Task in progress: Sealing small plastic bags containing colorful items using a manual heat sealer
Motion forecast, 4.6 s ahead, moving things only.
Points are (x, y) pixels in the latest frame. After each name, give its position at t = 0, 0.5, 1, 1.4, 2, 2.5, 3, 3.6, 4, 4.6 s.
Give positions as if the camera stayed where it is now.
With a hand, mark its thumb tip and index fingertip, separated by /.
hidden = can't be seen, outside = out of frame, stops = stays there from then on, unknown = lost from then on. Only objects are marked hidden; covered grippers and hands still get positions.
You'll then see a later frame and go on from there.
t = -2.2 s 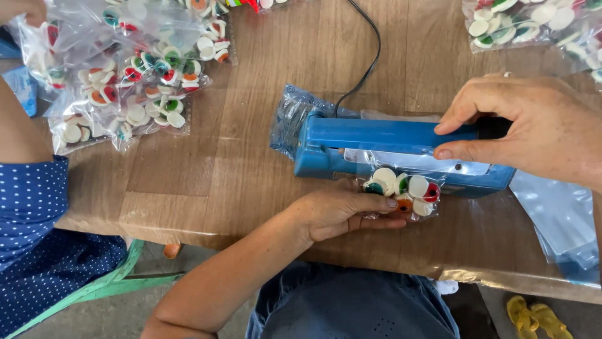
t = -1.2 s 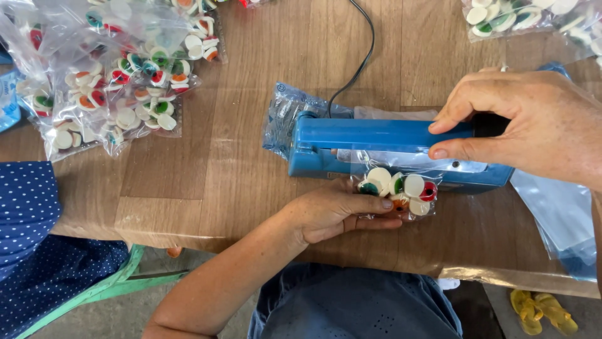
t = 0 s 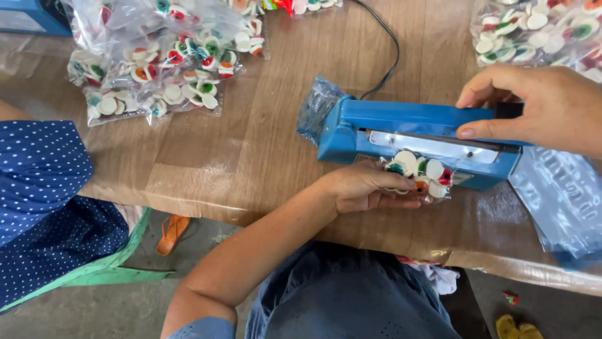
blue heat sealer: (421, 138) (390, 118) (354, 93) stops
clear bag of eyeball candies: (418, 171) (420, 163) (422, 153) (432, 126) stops
left hand: (417, 185)/(428, 177) (421, 181)/(421, 175) (420, 168)/(430, 162) (366, 165)/(407, 165) (397, 30)/(437, 12) (410, 32)/(453, 25) (413, 31)/(472, 33) (410, 26)/(473, 25) (412, 27)/(472, 27) (414, 36)/(484, 46)

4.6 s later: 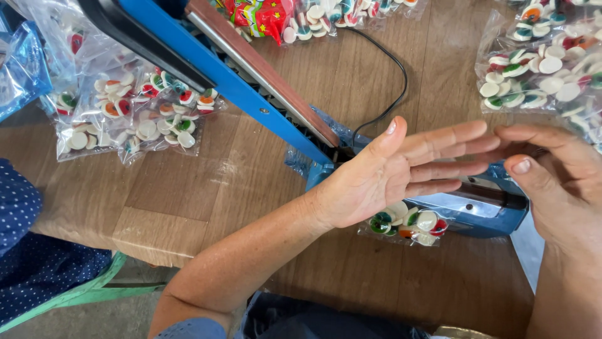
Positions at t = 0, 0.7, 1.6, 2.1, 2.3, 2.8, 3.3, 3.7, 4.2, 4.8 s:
left hand: (396, 118)/(482, 126) (461, 202)/(447, 100) (463, 198)/(472, 119) (462, 198)/(465, 115) (462, 198)/(465, 114) (462, 198)/(460, 112) (454, 195)/(459, 109) (379, 121)/(441, 78) (382, 126)/(445, 82) (389, 123)/(476, 127)
right hand: (514, 160)/(508, 131) outside/(573, 157) (598, 206)/(587, 221) (593, 236)/(582, 239) (590, 233)/(582, 245) (594, 233)/(588, 244) outside/(598, 209) outside/(591, 158) outside/(568, 157) outside/(561, 158)

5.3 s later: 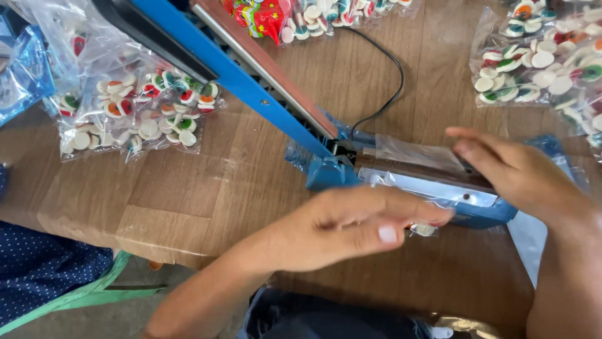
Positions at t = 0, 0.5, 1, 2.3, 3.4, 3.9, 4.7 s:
clear bag of eyeball candies: (414, 186) (395, 203) (402, 205) (406, 208) (489, 199) hidden hidden
left hand: (395, 228)/(435, 209) (352, 221)/(368, 209) (393, 219)/(406, 221) (392, 225)/(401, 220) (410, 272)/(422, 222) (395, 236)/(421, 236) (390, 219)/(417, 225)
right hand: (470, 144)/(450, 128) (451, 140)/(441, 108) (453, 124)/(443, 130) (464, 115)/(450, 129) (514, 168)/(499, 151) (588, 22)/(587, 5) outside

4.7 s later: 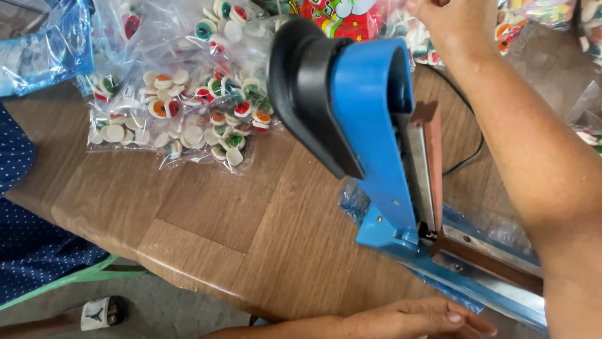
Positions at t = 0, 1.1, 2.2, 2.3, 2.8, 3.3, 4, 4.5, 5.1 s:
clear bag of eyeball candies: (412, 24) outside outside outside outside (567, 274) outside outside (554, 222)
left hand: (461, 319)/(487, 329) outside outside outside outside outside outside outside (566, 251)/(576, 191)
right hand: (412, 2)/(433, 8) outside outside outside outside outside outside outside outside

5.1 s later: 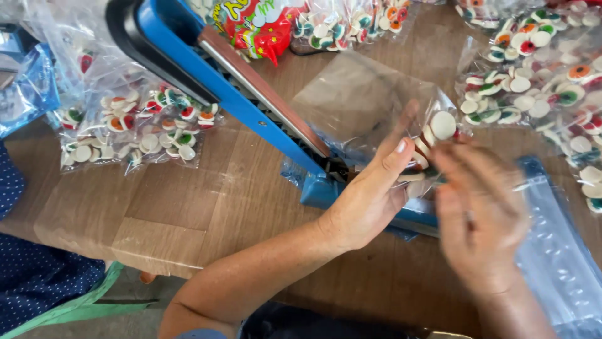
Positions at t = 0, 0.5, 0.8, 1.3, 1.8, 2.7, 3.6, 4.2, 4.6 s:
blue heat sealer: (329, 171) (329, 171) (329, 171) (329, 171) (329, 171) (329, 171) (329, 171) (366, 194) (406, 184)
clear bag of eyeball candies: (404, 132) (386, 125) (415, 160) (393, 174) (406, 139) (443, 201) (403, 217) (404, 222) (399, 225)
left hand: (404, 145)/(422, 107) (398, 143)/(424, 108) (442, 208)/(462, 161) (428, 214)/(438, 154) (436, 192)/(470, 170) (417, 244)/(426, 228) (397, 231)/(410, 232) stops
right hand: (458, 183)/(448, 150) (413, 203)/(428, 137) (459, 189)/(475, 122) (410, 175)/(460, 132) (465, 179)/(476, 120) (499, 138)/(488, 141) (387, 171)/(374, 132) (430, 85)/(392, 74) (516, 167)/(506, 133)

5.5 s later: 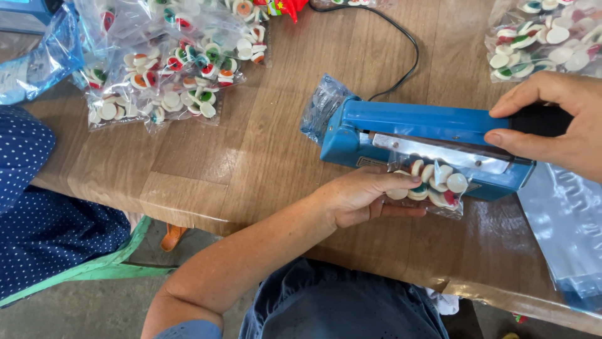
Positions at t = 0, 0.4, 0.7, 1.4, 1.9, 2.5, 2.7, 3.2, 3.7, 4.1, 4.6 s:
blue heat sealer: (431, 143) (429, 144) (431, 143) (433, 143) (434, 145) (432, 146) (432, 145) (427, 144) (408, 131) (365, 125) (365, 125)
clear bag of eyeball candies: (428, 178) (428, 178) (430, 177) (429, 174) (432, 175) (431, 177) (430, 179) (425, 181) (425, 172) (429, 171) (402, 167)
left hand: (423, 181)/(433, 181) (420, 182)/(431, 181) (420, 180)/(432, 179) (416, 178)/(428, 177) (424, 186)/(432, 182) (421, 186)/(428, 182) (421, 186)/(428, 181) (416, 182)/(431, 182) (415, 177)/(427, 176) (411, 183)/(424, 183) (406, 181)/(426, 182)
right hand: (490, 136)/(498, 111) (487, 141)/(496, 117) (483, 143)/(495, 121) (485, 140)/(492, 127) (483, 143)/(492, 129) (484, 143)/(492, 130) (485, 144)/(492, 128) (502, 160)/(501, 116) (510, 65)/(486, 28) (413, 112)/(409, 68) (375, 166)/(387, 120)

